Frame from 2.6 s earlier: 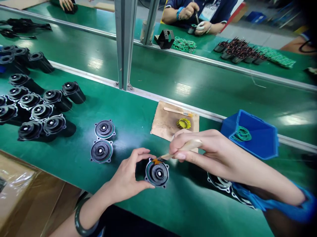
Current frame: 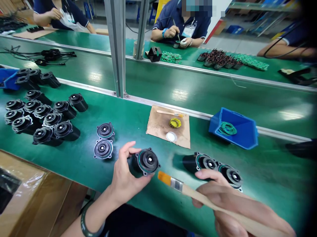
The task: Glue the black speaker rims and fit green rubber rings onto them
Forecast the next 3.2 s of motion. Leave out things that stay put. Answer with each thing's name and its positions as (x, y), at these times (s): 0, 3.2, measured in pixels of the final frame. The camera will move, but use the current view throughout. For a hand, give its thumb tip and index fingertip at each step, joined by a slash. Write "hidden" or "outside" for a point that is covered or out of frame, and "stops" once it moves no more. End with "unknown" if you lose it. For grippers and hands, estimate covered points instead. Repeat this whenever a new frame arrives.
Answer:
black speaker housing: (146, 162) (183, 155)
black speaker housing: (200, 163) (236, 172)
black speaker housing: (230, 176) (275, 189)
left hand: (150, 169)/(134, 143) (175, 165)/(170, 135)

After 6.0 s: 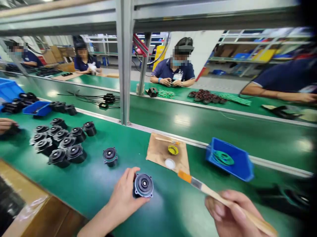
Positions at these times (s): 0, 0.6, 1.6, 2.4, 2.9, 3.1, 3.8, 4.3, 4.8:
wooden brush with orange bristles: (223, 201) (186, 160) (209, 161) (190, 145) (193, 145) (188, 152) (195, 149) (203, 174) (201, 188)
black speaker housing: (143, 186) (155, 182) (157, 180) (157, 180) (158, 178) (158, 175) stops
small white cap: (170, 163) (170, 163) (171, 163) (159, 143) stops
left hand: (144, 198)/(139, 173) (156, 200)/(155, 173) (172, 171)/(175, 155) (157, 157)/(158, 146) (158, 191)/(161, 162) (159, 187)/(159, 159) (160, 187)/(157, 161) stops
right hand: (230, 196)/(220, 191) (185, 158)/(185, 162) (213, 158)/(208, 160) (191, 143)/(189, 146) (191, 145)/(188, 145) (186, 153)/(180, 152) (196, 146)/(196, 148) (210, 172)/(204, 173) (203, 188)/(197, 185)

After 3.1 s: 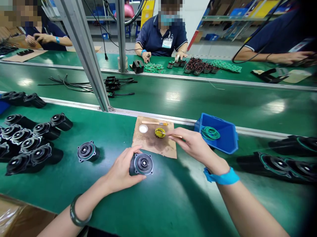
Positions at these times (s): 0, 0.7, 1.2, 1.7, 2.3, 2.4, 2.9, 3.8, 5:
wooden brush with orange bristles: (172, 135) (180, 131) (187, 160) (185, 175) (182, 193) (181, 193) (170, 183) (183, 168) (230, 173)
black speaker housing: (142, 165) (142, 164) (141, 165) (142, 165) (142, 165) (142, 165) (143, 167) (148, 177) (145, 173)
left hand: (143, 176)/(141, 148) (144, 176)/(140, 151) (141, 175)/(140, 153) (143, 175)/(140, 152) (145, 175)/(138, 153) (144, 174)/(138, 153) (142, 174)/(142, 157) (144, 183)/(144, 163) (144, 186)/(131, 153)
right hand: (171, 137)/(165, 136) (181, 128)/(181, 129) (194, 158)/(188, 158) (186, 174)/(181, 173) (178, 191)/(176, 191) (176, 190)/(175, 192) (165, 176)/(165, 184) (187, 161)/(180, 168) (244, 164)/(231, 171)

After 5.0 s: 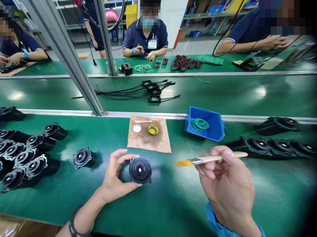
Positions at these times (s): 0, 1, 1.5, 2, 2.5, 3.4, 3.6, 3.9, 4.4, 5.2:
wooden brush with orange bristles: (212, 159) outside outside (211, 202) (153, 171) (147, 157) (144, 161) (140, 169) (133, 190) (143, 212)
black speaker housing: (140, 170) (231, 151) (227, 153) stops
black speaker housing: (84, 158) (84, 158) (84, 158) (117, 169) (125, 173) (128, 176) (129, 178) (128, 182) (131, 184) (128, 176)
left hand: (140, 183)/(125, 154) (232, 160)/(224, 140) (124, 172)/(115, 146) (119, 181)/(110, 157) (129, 185)/(121, 164) (129, 187)/(124, 165) (129, 186)/(125, 166) (128, 188)/(127, 168) (126, 187)/(131, 172) (121, 183)/(123, 168)

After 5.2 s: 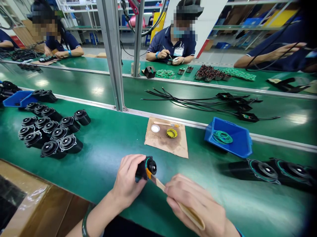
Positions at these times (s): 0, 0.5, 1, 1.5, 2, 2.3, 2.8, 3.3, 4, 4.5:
wooden brush with orange bristles: (173, 196) (176, 200) (187, 127) (185, 127) (204, 124) (197, 144) (192, 145) (190, 146) (188, 166) (202, 174)
black speaker housing: (147, 168) (145, 168) (146, 165) (153, 159) (158, 147) (159, 148) (159, 150) (159, 150) (157, 150) (159, 152)
left hand: (140, 172)/(146, 158) (143, 173)/(145, 158) (145, 171)/(145, 155) (151, 167)/(153, 149) (157, 154)/(157, 138) (159, 156)/(161, 141) (159, 155)/(161, 142) (157, 155)/(161, 142) (159, 159)/(158, 142) (163, 165)/(157, 142)
right hand: (172, 197)/(165, 199) (176, 200)/(166, 202) (188, 123)/(187, 126) (182, 123)/(183, 128) (206, 121)/(201, 123) (202, 141)/(195, 148) (195, 144)/(190, 149) (189, 144)/(188, 148) (189, 168)/(183, 168) (205, 178)/(195, 178)

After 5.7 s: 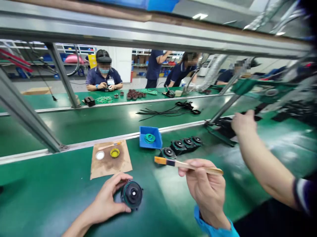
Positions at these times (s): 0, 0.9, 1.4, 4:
wooden brush with orange bristles: (188, 166) (260, 205) (253, 196) hidden
black speaker housing: (131, 194) (155, 162) (155, 162) hidden
blue bin of green rubber rings: (151, 138) (151, 138) (141, 142) (134, 152)
left hand: (131, 211)/(132, 180) (141, 157)/(146, 140) (138, 137)/(134, 128) outside
right hand: (197, 169)/(191, 166) (272, 211)/(261, 201) (263, 204)/(254, 194) unknown

